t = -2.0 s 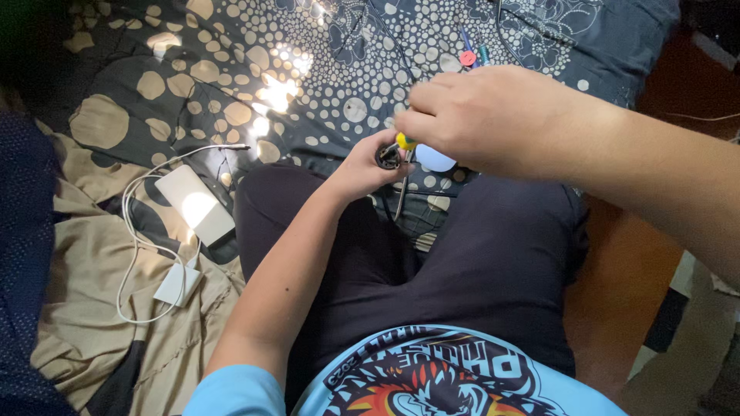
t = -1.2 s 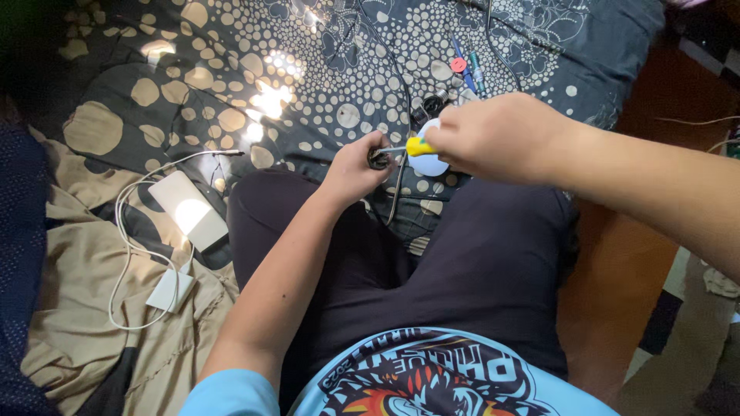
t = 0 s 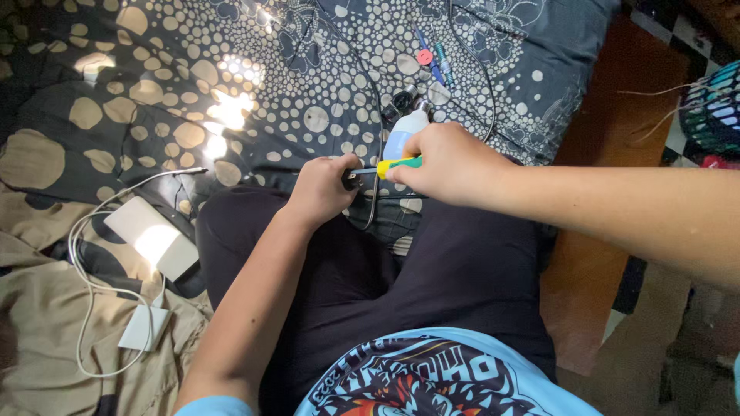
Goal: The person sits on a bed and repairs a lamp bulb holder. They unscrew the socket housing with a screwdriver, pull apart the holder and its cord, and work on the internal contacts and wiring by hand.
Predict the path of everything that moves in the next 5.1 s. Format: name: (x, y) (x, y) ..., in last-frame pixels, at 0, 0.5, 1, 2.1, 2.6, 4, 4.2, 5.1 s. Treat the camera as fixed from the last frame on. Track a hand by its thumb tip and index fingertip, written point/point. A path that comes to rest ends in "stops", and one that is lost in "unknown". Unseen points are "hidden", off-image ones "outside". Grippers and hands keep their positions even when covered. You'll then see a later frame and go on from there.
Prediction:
yellow and green screwdriver: (388, 169) (392, 157) (433, 56) (392, 165) (399, 172) (431, 156) (430, 151) (423, 145)
round black lamp socket piece on a cord: (350, 178) (354, 167) (350, 145) (364, 165) (370, 175) (380, 182) (380, 179) (379, 173)
left hand: (358, 186)/(361, 168) (363, 175)/(363, 160) (374, 166)/(368, 135) (380, 182)/(376, 151) (383, 193)/(379, 165) (391, 198)/(396, 174) (390, 196)/(394, 172) (390, 190)/(395, 162)
right hand: (393, 176)/(411, 173) (398, 164)/(412, 166) (453, 75)/(445, 84) (364, 175)/(365, 172) (374, 182)/(373, 179) (395, 185)/(407, 168) (394, 182)/(405, 164) (392, 176)/(403, 152)

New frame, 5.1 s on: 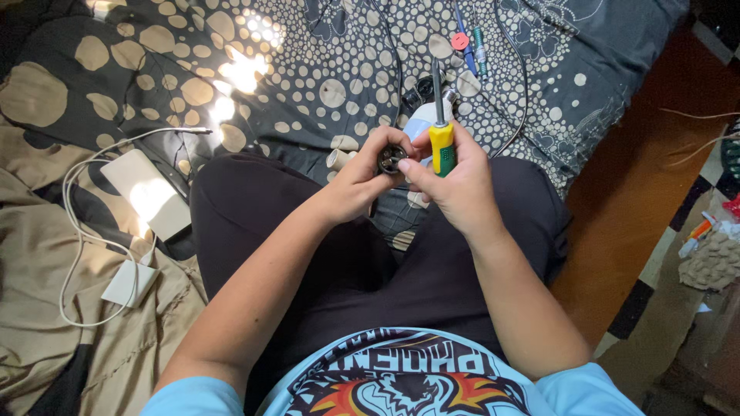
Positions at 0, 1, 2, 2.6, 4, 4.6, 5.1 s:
yellow and green screwdriver: (442, 138) (428, 130) (402, 122) (417, 126) hidden (368, 90) (368, 90)
round black lamp socket piece on a cord: (392, 159) (381, 158) (365, 152) (371, 154) (396, 157) (387, 159) (379, 153)
left hand: (400, 179)/(410, 151) (385, 178)/(399, 153) (372, 170)/(382, 144) (375, 173)/(386, 153) (398, 164)/(419, 151) (401, 179)/(403, 151) (386, 163)/(380, 133)
right hand: (404, 165)/(420, 142) (392, 162)/(407, 145) (377, 154)/(384, 137) (388, 158)/(397, 140) (321, 94)/(319, 88) (408, 102)/(418, 93) (404, 158)/(403, 146)

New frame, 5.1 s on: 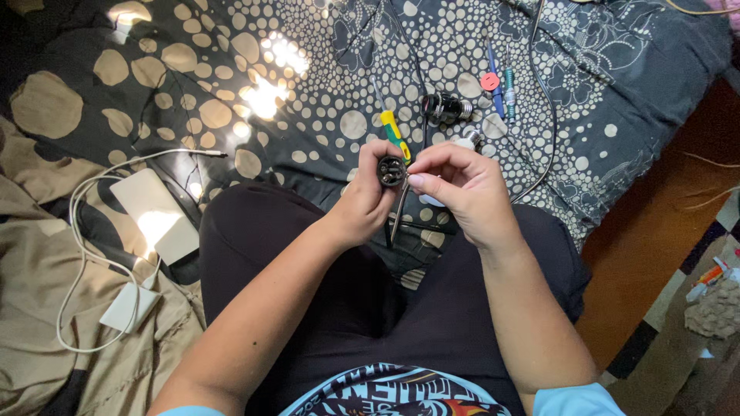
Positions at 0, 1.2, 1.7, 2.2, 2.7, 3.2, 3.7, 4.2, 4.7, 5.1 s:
round black lamp socket piece on a cord: (391, 171) (396, 168) (394, 171) (393, 169) (400, 165) (400, 161) (399, 161) (421, 147) (408, 142) (413, 140)
left hand: (397, 182)/(394, 152) (402, 181)/(399, 148) (400, 183)/(399, 153) (397, 183)/(397, 148) (406, 185)/(408, 150) (407, 173)/(403, 139) (405, 162)/(404, 138) (421, 164)/(434, 123) (420, 151)/(428, 128) (425, 156)/(433, 116)
right hand: (417, 181)/(416, 169) (410, 176)/(411, 163) (408, 178)/(408, 169) (404, 184)/(408, 173) (418, 168)/(417, 164) (411, 169)/(413, 153) (413, 172)/(416, 160) (439, 152)/(436, 146) (421, 148)/(424, 141) (425, 147)/(424, 143)

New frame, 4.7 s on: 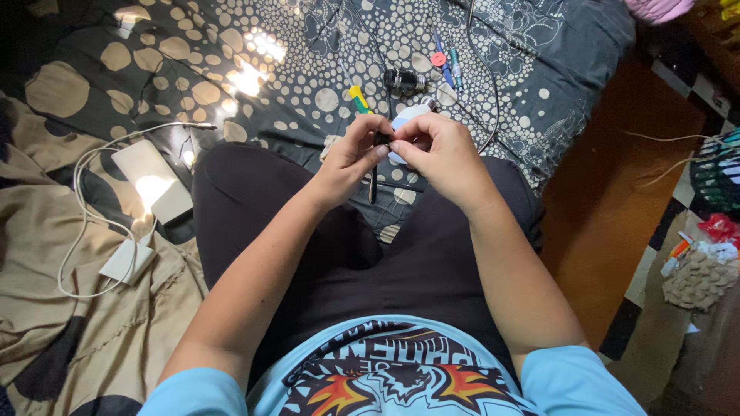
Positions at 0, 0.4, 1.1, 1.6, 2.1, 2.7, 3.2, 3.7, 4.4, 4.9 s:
round black lamp socket piece on a cord: (383, 140) (387, 137) (382, 134) (384, 138) (386, 147) (378, 156) (392, 152) (396, 138) (398, 142) (396, 136)
left hand: (395, 145)/(399, 123) (399, 149)/(402, 112) (387, 145)/(396, 109) (380, 146)/(389, 115) (382, 154)/(391, 127) (374, 159)/(370, 140) (385, 166)/(400, 132) (386, 151)/(395, 119) (392, 155)/(407, 118) (391, 152)/(398, 112)
right hand: (396, 145)/(398, 140) (399, 144)/(398, 141) (393, 140)/(394, 131) (395, 150)/(399, 139) (398, 160)/(403, 151) (391, 168)/(396, 159) (404, 162)/(406, 154) (406, 148)/(412, 140) (418, 141)/(415, 138) (412, 134)/(413, 127)

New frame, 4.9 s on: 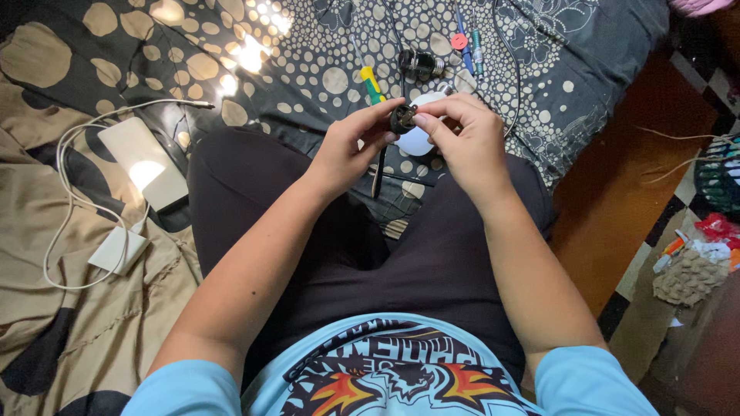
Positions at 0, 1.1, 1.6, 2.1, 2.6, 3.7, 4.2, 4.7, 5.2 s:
round black lamp socket piece on a cord: (402, 119) (396, 127) (398, 137) (398, 140) (395, 124) (389, 148) (398, 139) stops
left hand: (396, 136)/(406, 94) (400, 140)/(411, 104) (395, 155)/(403, 119) (395, 156)/(399, 122) (396, 142)/(397, 110) (394, 164)/(393, 140) (404, 158)/(401, 133) (403, 165)/(398, 139) (400, 163)/(397, 137)
right hand: (419, 119)/(421, 110) (409, 129)/(409, 111) (414, 138)/(407, 123) (416, 138)/(422, 115) (429, 133)/(427, 122) (403, 159)/(406, 142) (408, 151)/(414, 133) (409, 155)/(413, 142) (409, 152)/(414, 139)

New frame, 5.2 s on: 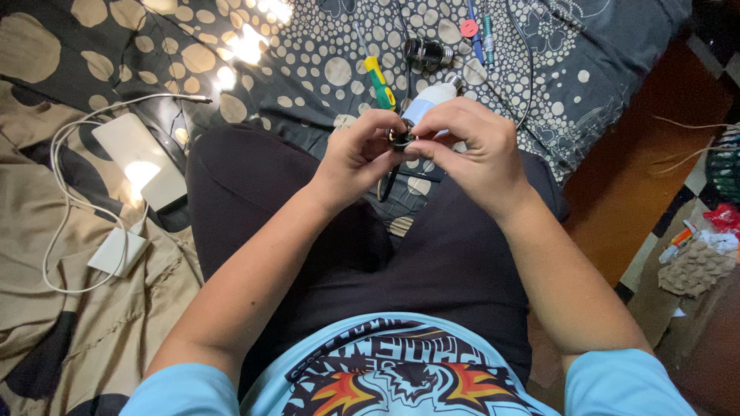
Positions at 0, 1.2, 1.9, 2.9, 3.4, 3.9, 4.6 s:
yellow and green screwdriver: (372, 66) (372, 66) (372, 66) (421, 74) (466, 73) (435, 76) (437, 86)
round black lamp socket piece on a cord: (400, 135) (406, 143) (393, 147) (357, 93) (366, 117) (368, 116) (382, 128)
left hand: (404, 154)/(401, 128) (410, 163)/(411, 137) (397, 163)/(398, 142) (369, 104)/(363, 87) (358, 133)/(364, 112) (365, 131)/(371, 112) (377, 145)/(387, 101)
right hand: (414, 144)/(419, 131) (418, 155)/(427, 139) (407, 156)/(412, 145) (432, 64)/(443, 36) (521, 120)/(569, 84) (472, 121)/(510, 80) (445, 104)/(485, 77)

